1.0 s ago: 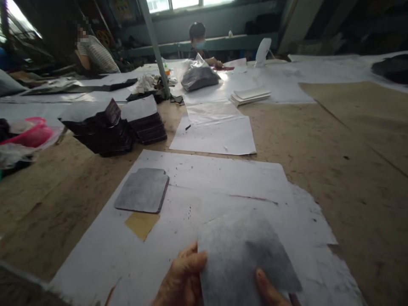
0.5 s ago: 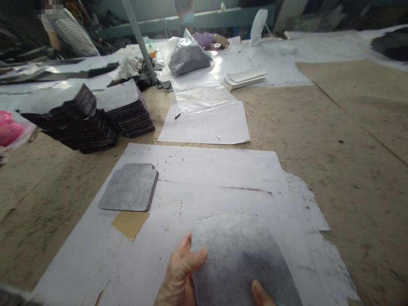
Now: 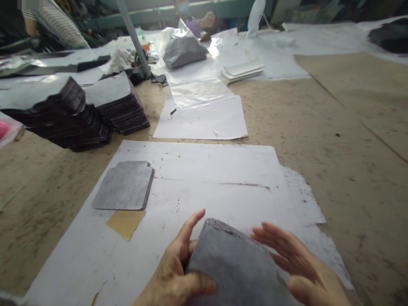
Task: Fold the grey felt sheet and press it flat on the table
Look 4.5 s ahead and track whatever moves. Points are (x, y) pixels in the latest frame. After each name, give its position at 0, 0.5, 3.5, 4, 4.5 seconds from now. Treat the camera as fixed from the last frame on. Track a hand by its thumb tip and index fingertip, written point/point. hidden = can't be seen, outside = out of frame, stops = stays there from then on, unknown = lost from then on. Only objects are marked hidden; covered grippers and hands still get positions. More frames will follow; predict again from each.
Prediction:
stack of grey felt sheets with maroon backing: (235, 272) (226, 279) outside (181, 297) (215, 261)
left hand: (216, 283)/(200, 211) (214, 279)/(229, 245) outside/(67, 297) (137, 272)/(160, 243) (182, 251)/(188, 226)

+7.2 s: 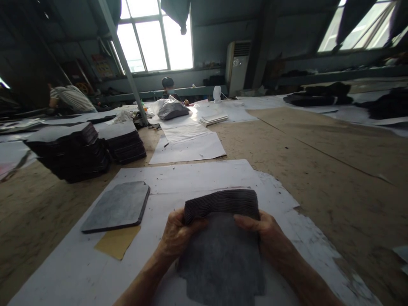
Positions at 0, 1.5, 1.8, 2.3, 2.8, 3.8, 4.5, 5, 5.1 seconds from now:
stack of grey felt sheets with maroon backing: (222, 247) (219, 243) (223, 231) (223, 234) (230, 219) (225, 228) (221, 234) (225, 240) (226, 240)
left hand: (207, 221)/(204, 219) (198, 207)/(205, 207) (204, 210)/(207, 212) (202, 212)/(207, 209) (208, 218)/(209, 213) (208, 211)/(211, 210) (204, 222)/(199, 222) (221, 244)/(211, 209) (221, 244)/(210, 210)
right hand: (234, 214)/(229, 211) (235, 223)/(233, 208) (237, 213)/(234, 203) (241, 219)/(239, 204) (243, 215)/(239, 205) (242, 216)/(238, 202) (234, 219)/(241, 208) (233, 216)/(236, 196) (232, 216)/(235, 196)

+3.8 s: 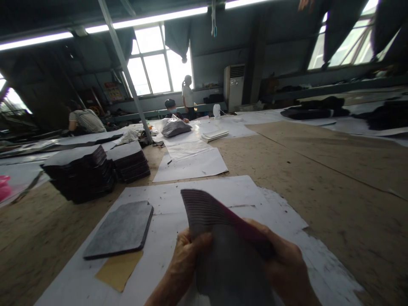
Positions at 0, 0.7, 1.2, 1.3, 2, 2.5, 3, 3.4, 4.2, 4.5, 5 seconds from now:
stack of grey felt sheets with maroon backing: (229, 253) (226, 260) (232, 267) (232, 268) (233, 267) (233, 272) (229, 262) outside hidden hidden hidden
left hand: (211, 234)/(214, 233) (208, 246)/(203, 245) (227, 272)/(214, 231) (227, 272)/(214, 231) unknown
right hand: (246, 240)/(241, 224) (240, 242)/(246, 229) (238, 239)/(240, 216) (237, 239)/(239, 216) (237, 235)/(241, 225) (234, 242)/(232, 233) (242, 233)/(241, 218) (281, 292)/(279, 259) unknown

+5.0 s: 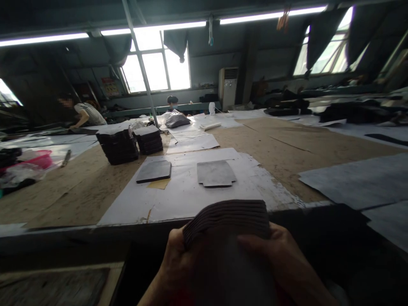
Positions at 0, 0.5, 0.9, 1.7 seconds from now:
stack of grey felt sheets with maroon backing: (229, 253) (224, 253) (211, 254) (220, 252)
left hand: (209, 235)/(213, 233) (203, 230)/(206, 228) (201, 236)/(202, 231) (198, 246)/(200, 246)
right hand: (241, 236)/(236, 225) (237, 244)/(233, 235) (233, 243)/(231, 234) (231, 233)/(225, 231)

